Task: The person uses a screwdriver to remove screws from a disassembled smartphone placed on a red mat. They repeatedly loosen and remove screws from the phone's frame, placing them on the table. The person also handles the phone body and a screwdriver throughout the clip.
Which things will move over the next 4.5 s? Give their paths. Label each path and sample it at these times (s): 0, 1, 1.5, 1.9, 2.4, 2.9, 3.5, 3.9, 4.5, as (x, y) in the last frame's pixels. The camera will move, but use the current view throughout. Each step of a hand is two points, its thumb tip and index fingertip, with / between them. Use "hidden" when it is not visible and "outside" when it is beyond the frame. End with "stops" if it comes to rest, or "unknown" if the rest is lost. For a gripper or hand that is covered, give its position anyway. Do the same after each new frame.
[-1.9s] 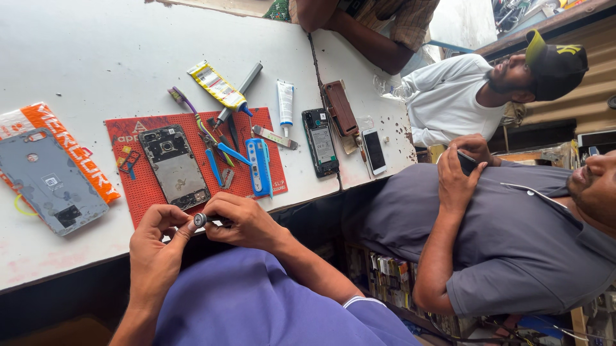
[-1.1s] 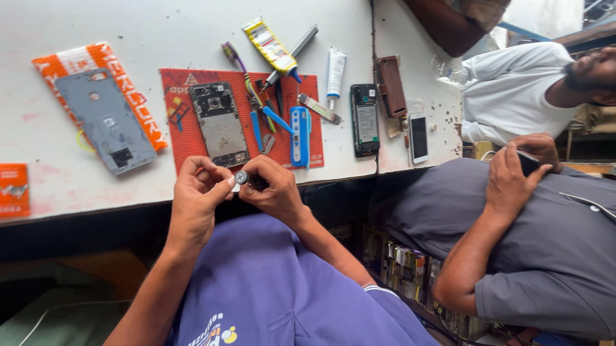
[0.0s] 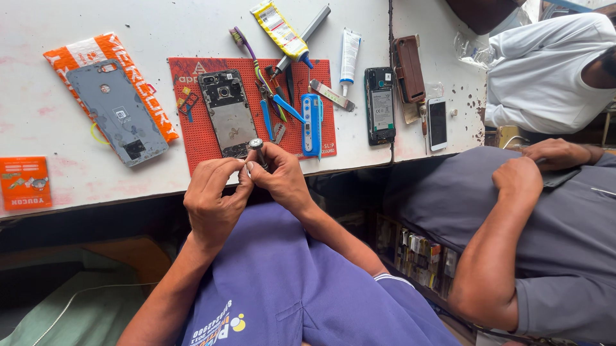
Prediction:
dark precision screwdriver with silver cap: (259, 153) (249, 148) (281, 161) (283, 160) (272, 154) (276, 151) (276, 149) (274, 145) (271, 144)
left hand: (246, 167)/(239, 162) (225, 163)/(230, 165) (232, 165)/(235, 168) (234, 165)/(237, 167) (227, 157)/(228, 159) (225, 156)/(232, 157) (229, 155)/(229, 155) (232, 151)/(230, 151) (236, 152)/(230, 151)
right hand: (249, 164)/(249, 163) (266, 161)/(254, 152) (271, 166)/(314, 150) (272, 163)/(316, 150) (274, 160)/(305, 144) (278, 154)/(309, 140) (277, 153)/(306, 138) (275, 149)/(305, 135) (271, 147)/(300, 132)

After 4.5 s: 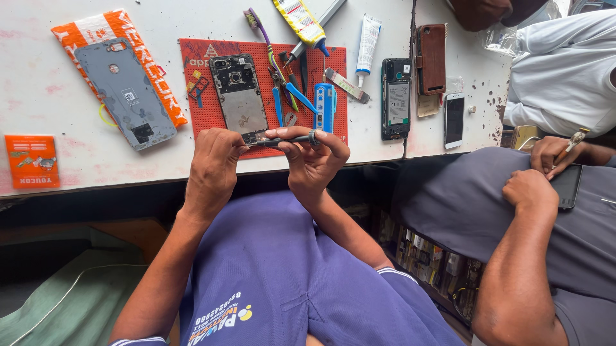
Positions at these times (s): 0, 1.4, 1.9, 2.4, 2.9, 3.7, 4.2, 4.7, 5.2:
dark precision screwdriver with silver cap: (283, 141) (268, 145) (268, 146) (269, 148) (272, 149) (272, 149) (271, 149) (267, 152) (262, 154)
left hand: (246, 145)/(240, 143) (244, 153)/(242, 143) (242, 153)/(238, 143) (241, 153)/(236, 145) (160, 126)/(158, 118) (164, 126)/(161, 120) (163, 129)/(161, 125) stops
right hand: (283, 144)/(315, 131) (262, 150)/(280, 141) (260, 151)/(281, 142) (262, 152)/(282, 143) (262, 153)/(282, 146) (263, 154)/(282, 149) (262, 152)/(281, 145) (259, 156)/(277, 149) (259, 158)/(272, 153)

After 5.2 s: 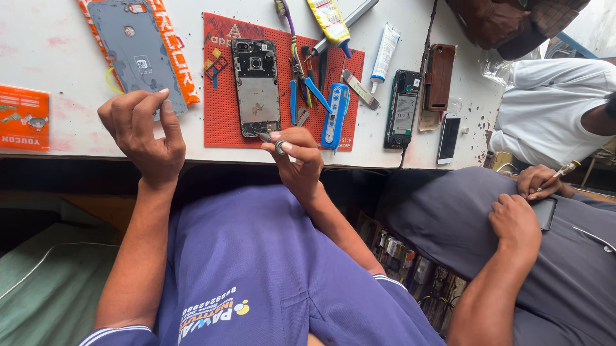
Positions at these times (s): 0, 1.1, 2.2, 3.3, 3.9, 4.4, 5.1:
dark precision screwdriver with silver cap: (272, 141) (310, 126) (328, 150) (320, 142) (298, 116) (293, 115) (290, 118)
left hand: (167, 102)/(164, 96) (189, 104)/(182, 97) (268, 132)/(275, 138) (272, 130)/(273, 130) (261, 118)/(266, 112) (252, 120)/(263, 113) (194, 99)/(199, 93)
right hand: (267, 146)/(285, 142) (317, 128)/(343, 121) (335, 157)/(365, 158) (327, 148)/(359, 150) (295, 121)/(319, 116) (290, 121)/(312, 116) (282, 131)/(303, 120)

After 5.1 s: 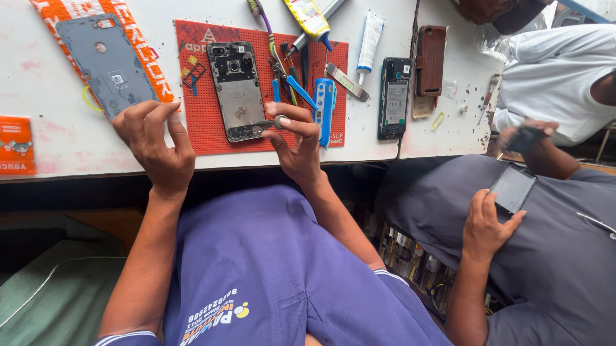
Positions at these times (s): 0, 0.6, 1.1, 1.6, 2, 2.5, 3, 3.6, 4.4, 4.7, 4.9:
dark precision screwdriver with silver cap: (271, 123) (272, 123) (273, 120) (270, 125) (267, 126) (274, 129) (290, 131) (287, 141) (263, 158) stops
left hand: (174, 112)/(177, 105) (177, 114)/(180, 108) (176, 112)/(179, 106) (183, 108)/(181, 104) (205, 84)/(203, 81) (207, 82)/(199, 83) (226, 129)/(223, 124) (238, 142)/(237, 135) (240, 154)/(239, 148) (244, 156)/(241, 151) (245, 158)/(242, 154)
right hand: (265, 137)/(285, 124) (274, 130)/(284, 123) (271, 130)/(285, 122) (260, 127)/(279, 120) (261, 134)/(279, 126) (265, 135)/(287, 125) (283, 138)/(319, 123) (274, 147)/(318, 135) (253, 160)/(258, 148) (253, 161)/(261, 149) (254, 163)/(262, 151)

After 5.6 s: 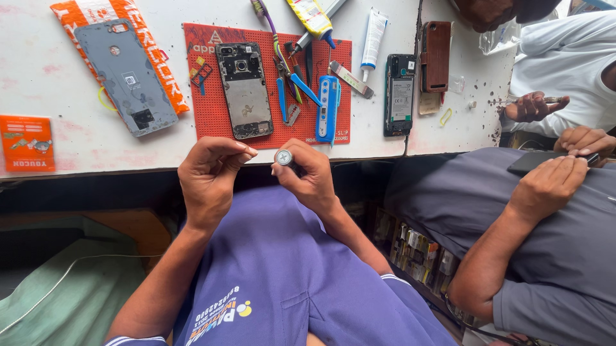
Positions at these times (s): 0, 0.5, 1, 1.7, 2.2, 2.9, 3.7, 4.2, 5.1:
dark precision screwdriver with silver cap: (287, 161) (306, 149) (306, 157) (291, 130) (287, 127) (281, 129) (281, 131) (279, 131) (272, 129)
left hand: (246, 154)/(240, 148) (249, 155)/(240, 146) (250, 156)/(243, 146) (256, 137)/(254, 130) (255, 134)/(255, 126) (251, 135)/(255, 125) (248, 134)/(253, 125) (244, 131)/(248, 121) (162, 114)/(155, 110)
right hand: (272, 166)/(275, 169) (313, 152)/(353, 122) (300, 161)/(347, 153) (295, 136)/(322, 124) (291, 132)/(317, 120) (281, 137)/(302, 127) (277, 138)/(296, 131) (274, 138)/(294, 131) (267, 143)/(283, 132)

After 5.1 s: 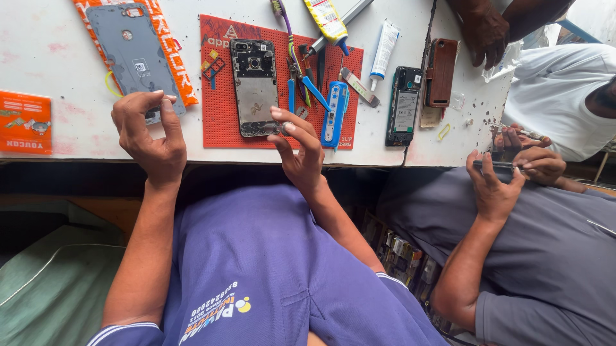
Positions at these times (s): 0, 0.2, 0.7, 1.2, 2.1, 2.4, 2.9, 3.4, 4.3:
dark precision screwdriver with silver cap: (277, 127) (277, 132) (275, 136) (275, 135) (276, 136) (275, 136) (287, 149) (289, 152) (290, 145)
left hand: (166, 102)/(160, 97) (165, 103)/(159, 97) (169, 100)/(164, 96) (189, 102)/(186, 96) (212, 113)/(209, 118) (233, 135)/(230, 138) (234, 140)/(239, 142) (240, 142)/(246, 146) (249, 144)/(248, 141)
right hand: (270, 140)/(289, 131) (270, 135)/(289, 131) (274, 138)/(287, 133) (276, 137)/(288, 134) (268, 136)/(293, 131) (262, 140)/(287, 135) (298, 153)/(330, 153) (295, 155)/(327, 155) (292, 149)/(325, 144)

